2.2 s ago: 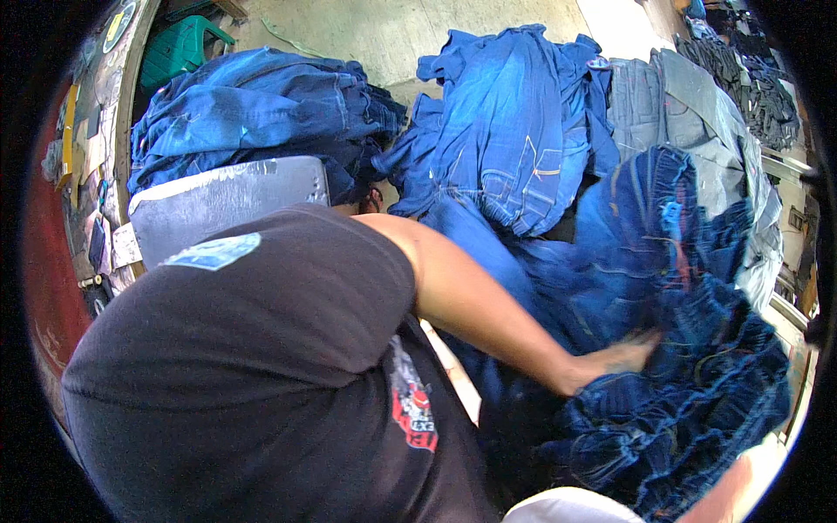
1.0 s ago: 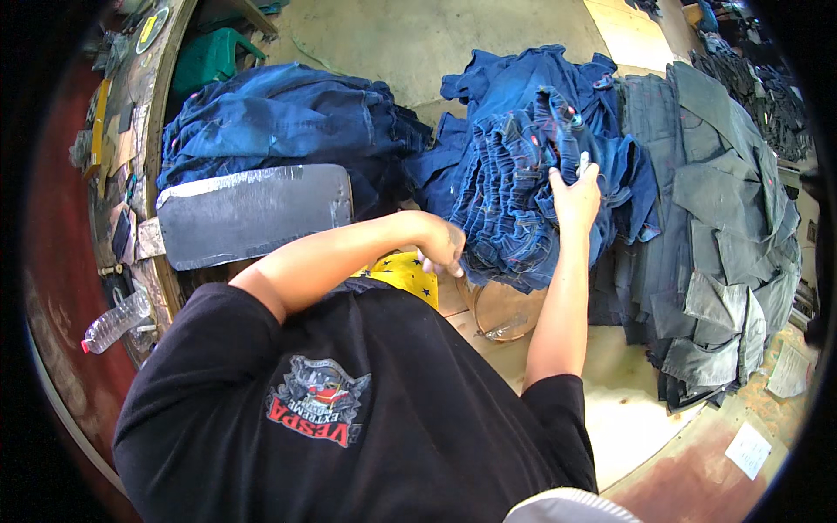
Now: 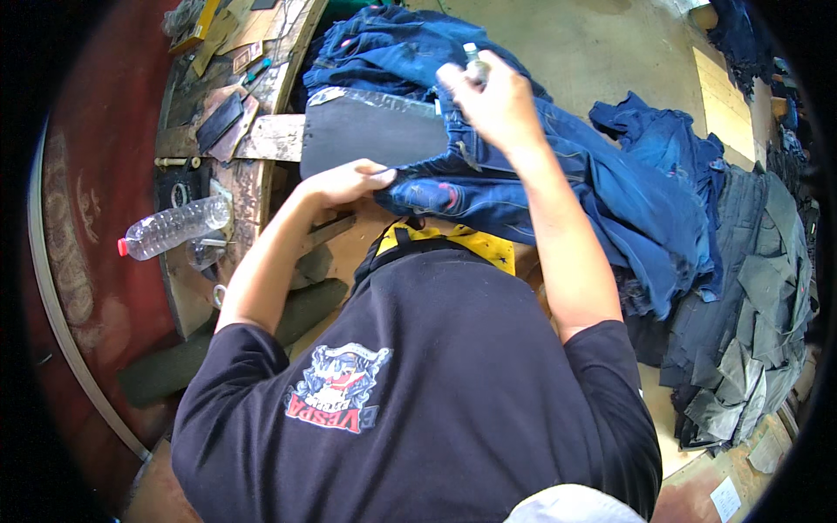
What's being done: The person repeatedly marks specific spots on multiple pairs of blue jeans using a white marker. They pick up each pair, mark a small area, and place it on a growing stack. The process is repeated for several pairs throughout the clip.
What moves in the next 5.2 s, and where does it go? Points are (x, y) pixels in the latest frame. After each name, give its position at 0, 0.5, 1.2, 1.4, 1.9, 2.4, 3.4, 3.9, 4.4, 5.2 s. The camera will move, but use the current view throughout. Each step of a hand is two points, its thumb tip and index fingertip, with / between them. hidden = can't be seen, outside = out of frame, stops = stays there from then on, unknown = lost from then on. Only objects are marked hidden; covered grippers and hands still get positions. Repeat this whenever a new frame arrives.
pair of blue jeans: (556, 177) (548, 165) (498, 172) (469, 170) (443, 158) (443, 165) (439, 154) (418, 148) (415, 141) (420, 146)
white marker with blue tip: (475, 61) (595, 113) (567, 156) (558, 160) (536, 177) (507, 186) (446, 191) (446, 147) (436, 176) (439, 169)
left hand: (405, 176)/(411, 192) (511, 201)/(498, 193) (449, 188)/(464, 177) (403, 169)/(424, 175) (400, 138)/(410, 116) (483, 120)/(445, 111) (464, 96)/(465, 86) (458, 85)/(454, 83) (452, 75)/(454, 71) (454, 75)/(456, 73)
right hand: (453, 83)/(472, 83) (564, 113)/(588, 120) (559, 149)/(575, 147) (551, 153)/(569, 150) (537, 163)/(528, 163) (501, 166)/(508, 167) (443, 176)/(444, 171) (445, 130)/(444, 128) (438, 163)/(436, 159) (440, 156)/(438, 150)

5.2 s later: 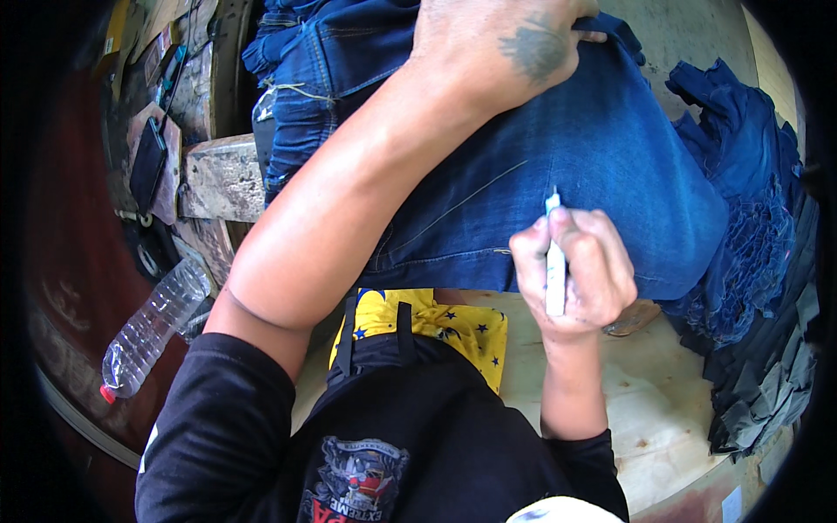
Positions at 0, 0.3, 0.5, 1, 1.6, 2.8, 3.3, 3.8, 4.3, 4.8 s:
pair of blue jeans: (504, 177) (504, 175) (505, 179) (504, 176) (506, 177) (535, 203) (516, 181) (545, 203) (534, 198) (541, 209)
white marker with blue tip: (556, 254) (572, 241) (563, 243) (561, 266) (561, 257) (616, 273) (562, 237) (609, 254) (636, 232) (640, 249)
left hand: (574, 29)/(574, 24) (572, 29)/(567, 23) (576, 32)/(570, 25) (575, 29)/(567, 13) (584, 31)/(570, 14) (530, 212)/(538, 204) (512, 213)/(510, 196) (517, 252)/(516, 216) (529, 248)/(524, 252) (504, 259)/(503, 255)
right hand: (552, 213)/(556, 211) (563, 202)/(569, 202) (557, 213)/(563, 209) (551, 220)/(557, 222) (555, 219)/(560, 220) (584, 232)/(584, 216) (555, 208)/(551, 205) (577, 231)/(585, 228) (592, 223)/(593, 246) (601, 239)/(599, 262)

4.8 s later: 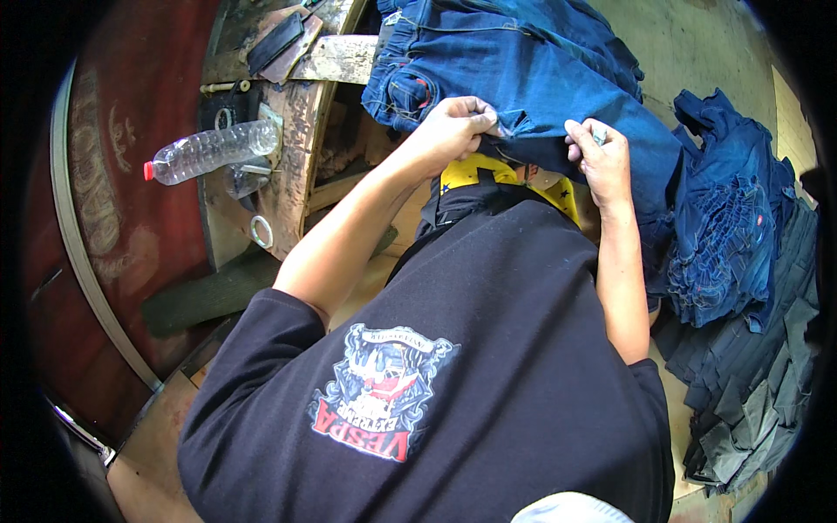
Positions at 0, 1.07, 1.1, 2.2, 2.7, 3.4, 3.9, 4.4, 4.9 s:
pair of blue jeans: (530, 94) (536, 95) (536, 97) (537, 102) (568, 119) (573, 130) (501, 101) (506, 90) (529, 112)
white marker with blue tip: (598, 135) (600, 144) (602, 144) (606, 165) (679, 223) (679, 240) (530, 15) (619, 165) (595, 160)
left hand: (506, 117)/(506, 122) (527, 130)/(524, 140) (530, 133)/(528, 140) (517, 125)/(513, 130) (510, 13)/(504, 28) (487, 44)/(472, 68) (319, 51)/(317, 56) (623, 104)/(601, 90) (614, 102)/(610, 90)
right hand: (569, 122)/(571, 144) (570, 132)/(574, 154) (570, 132)/(575, 155) (573, 158)/(580, 178) (677, 206)/(675, 206) (679, 225)/(685, 212) (534, 18)/(533, 13) (613, 142)/(619, 140) (595, 142)/(602, 139)

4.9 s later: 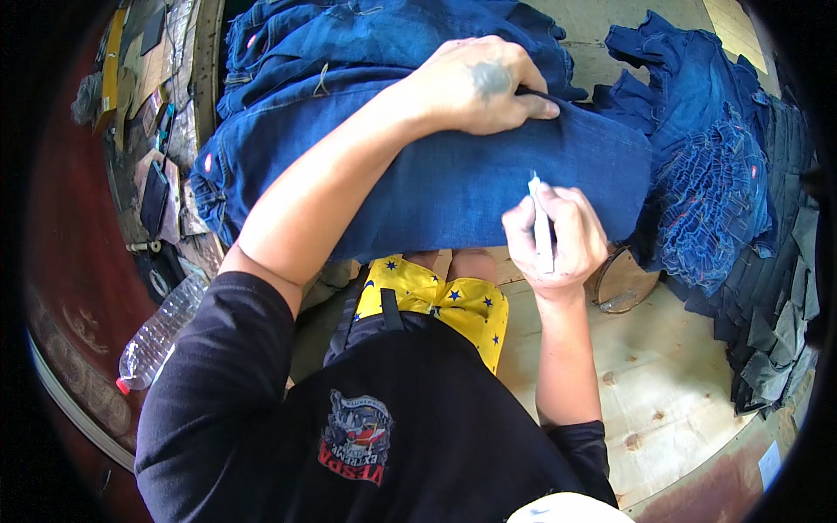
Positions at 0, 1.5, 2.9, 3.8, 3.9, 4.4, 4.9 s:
pair of blue jeans: (438, 177) (445, 169) (448, 165) (454, 159) (456, 160) (453, 160) (440, 177)
white marker with blue tip: (541, 225) (537, 180) (549, 160) (549, 173) (545, 180) (549, 174) (604, 172)
left hand: (545, 116)/(533, 93) (552, 95)/(524, 90) (552, 97)/(528, 91) (559, 97)/(530, 90) (555, 99)/(528, 92) (557, 94)/(529, 88) (541, 97)/(537, 83)
right hand: (535, 195)/(543, 192) (534, 151)/(537, 144) (540, 131)/(543, 123) (542, 144)/(546, 136) (538, 151)/(544, 143) (545, 146)/(549, 143) (624, 150)/(590, 136)

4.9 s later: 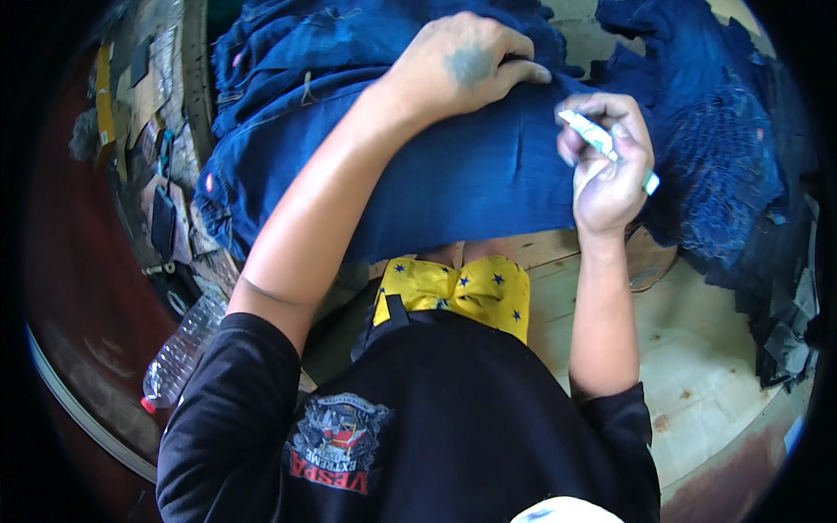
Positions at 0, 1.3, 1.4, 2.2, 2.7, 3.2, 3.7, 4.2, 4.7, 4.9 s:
pair of blue jeans: (438, 170) (407, 165) (407, 165) (405, 165) (413, 163) (417, 163) (410, 167) (405, 166) stops
white marker with blue tip: (604, 146) (610, 147) (608, 154) (604, 158) (605, 161) (607, 164) (618, 166) stops
left hand: (531, 77)/(525, 63) (502, 170)/(512, 187) (497, 173)/(508, 188) (488, 201)/(498, 217) (511, 184)/(517, 204) (507, 183)/(508, 200) (514, 183)/(516, 189) (515, 181)/(521, 196) (493, 181)/(504, 190) (507, 178)/(514, 187)
right hand: (622, 121)/(585, 110) (574, 144)/(580, 172) (570, 152)/(581, 181) (564, 157)/(578, 185) (563, 159)/(579, 187) (566, 163)/(581, 188) (575, 164)/(587, 187) stops

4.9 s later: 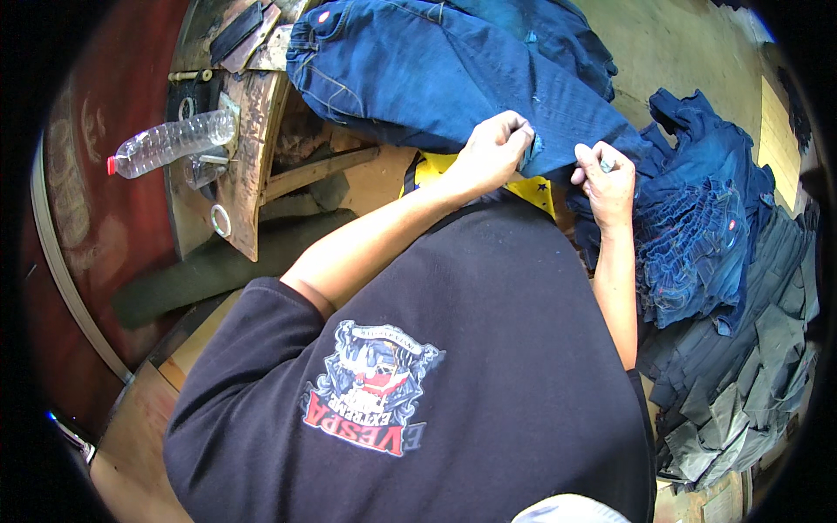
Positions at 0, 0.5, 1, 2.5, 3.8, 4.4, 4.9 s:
pair of blue jeans: (464, 81) (462, 79) (466, 86) (449, 79) stops
white marker with blue tip: (605, 165) (617, 168) (647, 183) (495, 79) (481, 70) (487, 74) (487, 77)
left hand: (529, 129)/(529, 141) (542, 136)/(533, 143) (364, 60)/(374, 33) (515, 55)/(509, 41) (512, 52)/(505, 39) stops
right hand: (577, 147)/(582, 171) (589, 150)/(591, 173) (638, 162)/(644, 165) (496, 61)/(501, 59) (485, 55)/(490, 49) (491, 58)/(493, 53) (492, 60)/(495, 55)

